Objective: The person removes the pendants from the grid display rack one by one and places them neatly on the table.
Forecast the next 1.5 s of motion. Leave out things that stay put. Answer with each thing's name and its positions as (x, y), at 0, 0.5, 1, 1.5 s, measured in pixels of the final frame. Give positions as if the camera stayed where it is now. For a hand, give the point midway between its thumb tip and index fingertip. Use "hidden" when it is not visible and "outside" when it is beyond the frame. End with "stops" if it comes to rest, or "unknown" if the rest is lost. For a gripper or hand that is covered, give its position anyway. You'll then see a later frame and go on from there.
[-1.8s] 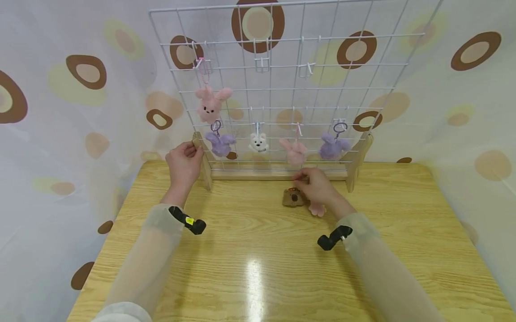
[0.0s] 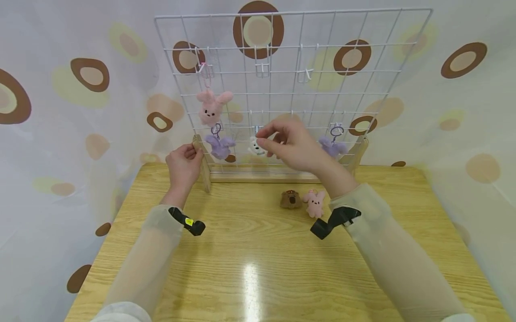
right hand: (264, 143) (250, 123) (234, 103) (222, 91)

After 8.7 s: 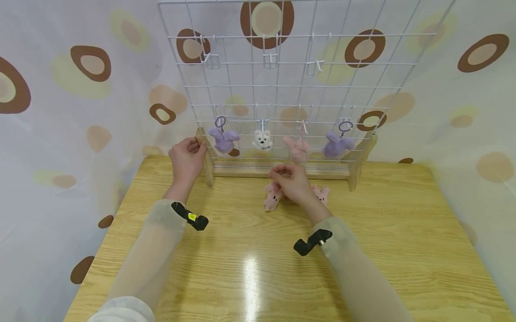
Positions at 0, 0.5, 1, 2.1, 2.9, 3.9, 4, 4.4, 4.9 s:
right hand: (275, 172) (272, 172) (268, 174) (274, 174) (300, 168) (345, 142) (347, 140) (352, 134) (351, 130)

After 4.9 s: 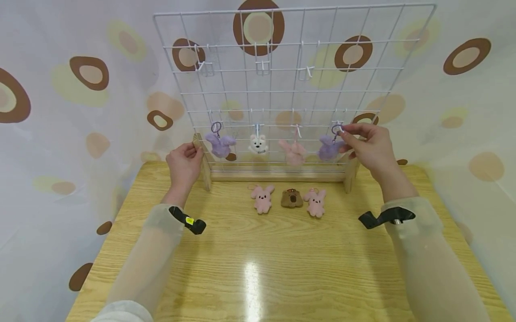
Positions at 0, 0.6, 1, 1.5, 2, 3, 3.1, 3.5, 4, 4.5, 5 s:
purple bunny plush pendant: (330, 148) (333, 152) (334, 153) (326, 165) (309, 187) (273, 201) (269, 201) (261, 196) (256, 199) (247, 204) (240, 207)
right hand: (343, 133) (345, 134) (347, 135) (338, 147) (319, 170) (283, 183) (280, 183) (270, 180) (263, 180) (255, 186) (250, 190)

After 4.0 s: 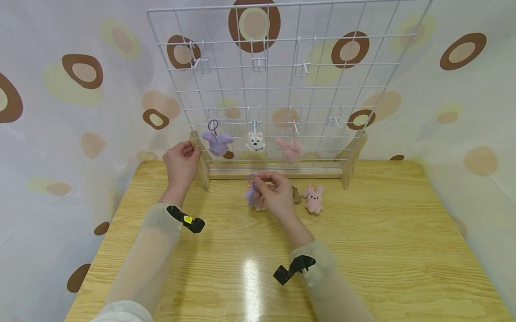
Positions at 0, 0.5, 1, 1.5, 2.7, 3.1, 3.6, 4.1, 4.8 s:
purple bunny plush pendant: (254, 197) (245, 202) (238, 205) (234, 202) (239, 199) stops
right hand: (260, 178) (253, 184) (248, 188) (244, 185) (246, 178) (247, 178) (249, 175) (262, 172) (288, 163)

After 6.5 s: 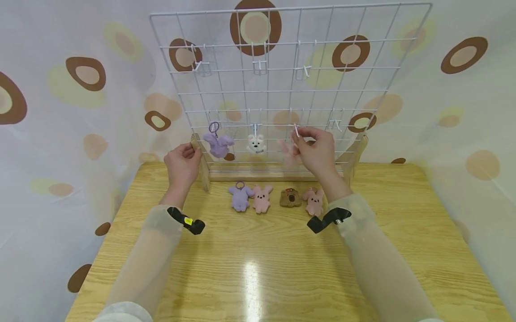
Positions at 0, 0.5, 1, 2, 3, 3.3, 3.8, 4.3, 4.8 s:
pink bunny plush pendant: (290, 157) (293, 162) (295, 165) (302, 177) (315, 200) (315, 199) (319, 216) (322, 233) (322, 244)
right hand: (296, 135) (299, 141) (302, 144) (309, 156) (322, 175) (326, 184) (329, 203) (333, 218) (332, 228)

